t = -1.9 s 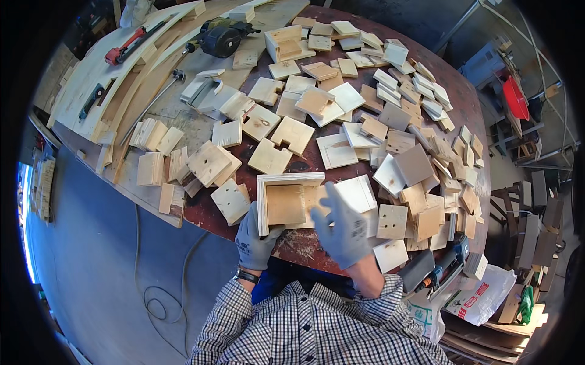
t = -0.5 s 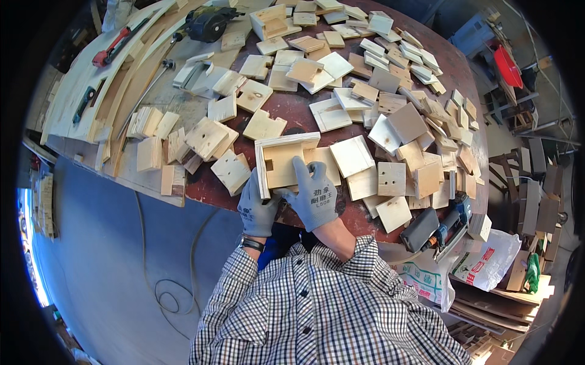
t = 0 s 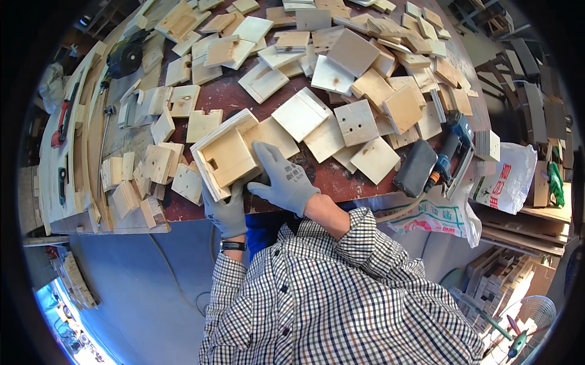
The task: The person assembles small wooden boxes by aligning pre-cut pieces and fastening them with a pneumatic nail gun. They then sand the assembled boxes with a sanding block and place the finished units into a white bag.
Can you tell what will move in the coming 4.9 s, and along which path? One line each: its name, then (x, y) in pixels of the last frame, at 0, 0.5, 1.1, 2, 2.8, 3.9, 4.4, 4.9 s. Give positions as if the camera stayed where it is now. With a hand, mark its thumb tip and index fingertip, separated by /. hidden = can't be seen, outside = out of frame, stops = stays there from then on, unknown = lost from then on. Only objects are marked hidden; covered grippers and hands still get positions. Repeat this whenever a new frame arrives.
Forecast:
partly assembled wooden box: (234, 154) (231, 158) (240, 155) (241, 153) (243, 156) (248, 158) stops
notched plywood square: (204, 126) (204, 126) (204, 126) (204, 126) (204, 126) (205, 128) (220, 113) (220, 113)
right hand: (254, 185)/(260, 142) (247, 185)/(251, 145) (249, 182)/(256, 139) (251, 168)/(261, 133) (246, 166)/(231, 152) (224, 144)/(222, 111) (238, 103)/(227, 89) (222, 51)/(216, 39)

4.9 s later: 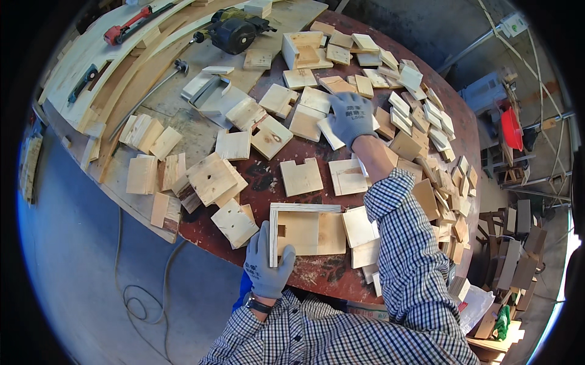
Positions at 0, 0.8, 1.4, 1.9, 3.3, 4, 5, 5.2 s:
partly assembled wooden box: (302, 231) (298, 227) (298, 222) (295, 224) (290, 215) (291, 219) (297, 224) (297, 224)
tan plywood block with pale stripe: (308, 123) (320, 200) (294, 225) (291, 226) (278, 216) (287, 214) (344, 289) (353, 280)
left hand: (289, 248)/(264, 224) (296, 249)/(262, 216) (296, 246)/(274, 218) (263, 258)/(255, 221) (270, 237)/(276, 207) (276, 235)/(286, 204) (274, 258)/(241, 231) (276, 251)/(248, 221)
right hand: (327, 115)/(328, 98) (331, 232)/(341, 207) (301, 251)/(300, 236) (297, 248)/(300, 235) (298, 244)/(299, 212) (313, 236)/(315, 207) (357, 301)/(358, 285) (358, 294)/(374, 277)

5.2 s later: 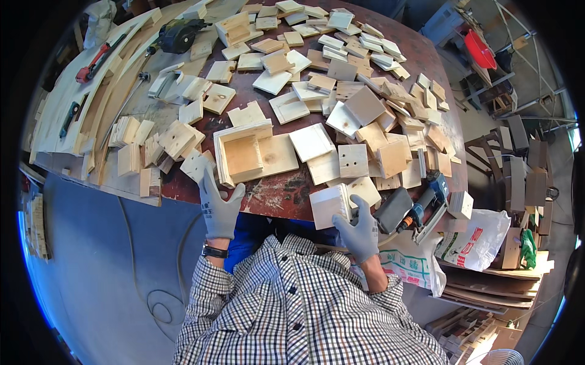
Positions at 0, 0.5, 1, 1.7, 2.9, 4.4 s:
partly assembled wooden box: (250, 152) (249, 154) (248, 159) (246, 160) (248, 160) (255, 168)
tan plywood block with pale stripe: (330, 206) (313, 158) (310, 209) (308, 190) (323, 193) (323, 193)
left hand: (243, 188)/(212, 166) (233, 179)/(218, 164) (233, 183)/(217, 167) (233, 183)/(219, 168) (250, 184)/(221, 165) (239, 191)/(221, 173)
right hand: (336, 218)/(352, 199) (317, 163)/(335, 145) (320, 215)/(325, 204) (301, 209)/(299, 190) (260, 185)/(265, 154) (437, 203)/(446, 195)

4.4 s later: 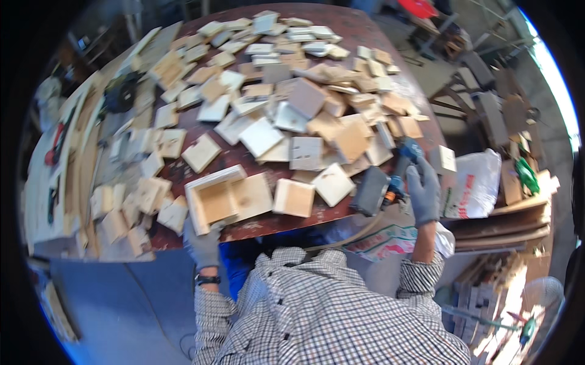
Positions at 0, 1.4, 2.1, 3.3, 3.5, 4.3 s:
blue pneumatic nail gun: (407, 164) (407, 164) (405, 166) (306, 158) (249, 174) (244, 175)
left hand: (217, 224)/(195, 213) (226, 222)/(198, 208) (221, 222)/(198, 210) (232, 219)/(202, 201) stops
right hand: (410, 169)/(417, 158) (239, 197)/(219, 167) (397, 161)/(420, 162) (303, 187)/(306, 182) (252, 199)/(259, 195) (243, 200)/(249, 192)

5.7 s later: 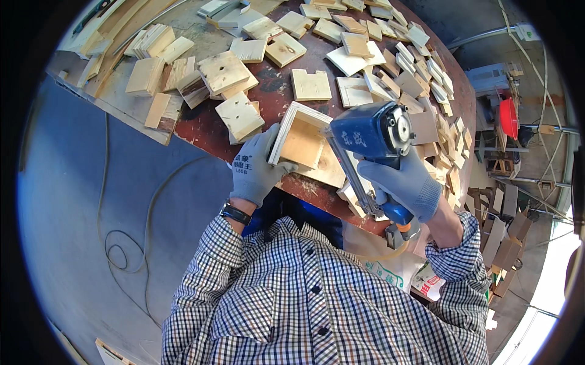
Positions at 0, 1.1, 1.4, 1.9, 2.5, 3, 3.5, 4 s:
partly assembled wooden box: (304, 142) (298, 139) (304, 136) (334, 150) stops
tan plywood block with pale stripe: (353, 198) (353, 198) (353, 198) (353, 198) (354, 196) (305, 154) (291, 161) (358, 188)
blue pneumatic nail gun: (369, 146) (327, 150) (344, 154) (456, 256) (443, 257) stops
left hand: (291, 166)/(278, 125) (292, 168)/(280, 128) (294, 164)/(281, 125) (305, 200)/(315, 168) (336, 184)/(372, 179) (295, 134)/(330, 150) (291, 143)/(309, 158) (330, 200)/(366, 161)
right hand: (362, 169)/(358, 157) (324, 175)/(328, 174) (343, 180)/(341, 176) (443, 256)/(444, 254) (429, 261)/(431, 259) (429, 256)/(430, 253) stops

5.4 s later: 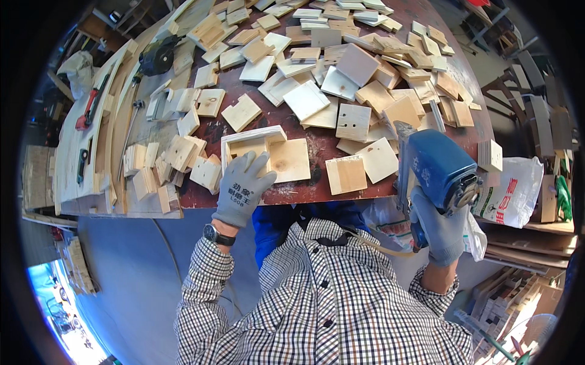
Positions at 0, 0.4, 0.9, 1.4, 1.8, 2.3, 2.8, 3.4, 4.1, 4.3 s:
blue pneumatic nail gun: (435, 175) (437, 180) (438, 185) (441, 180) (431, 176) (434, 173) (408, 159) (384, 167) (292, 132) (293, 134)
left hand: (263, 186)/(272, 174) (268, 163)/(261, 149) (269, 166)/(263, 158) (268, 201)/(267, 192) (271, 169)/(273, 159) (261, 183)/(259, 175) (254, 197)/(228, 168) (262, 181)/(246, 160) (264, 179)/(244, 166) (263, 180)/(244, 167)
right hand: (413, 197)/(418, 185) (413, 199)/(419, 190) (414, 204)/(420, 195) (419, 199)/(425, 186) (409, 201)/(416, 189) (413, 196)/(419, 184) (394, 188)/(397, 176) (368, 196)/(374, 179) (293, 159)/(297, 149) (289, 159)/(300, 155)

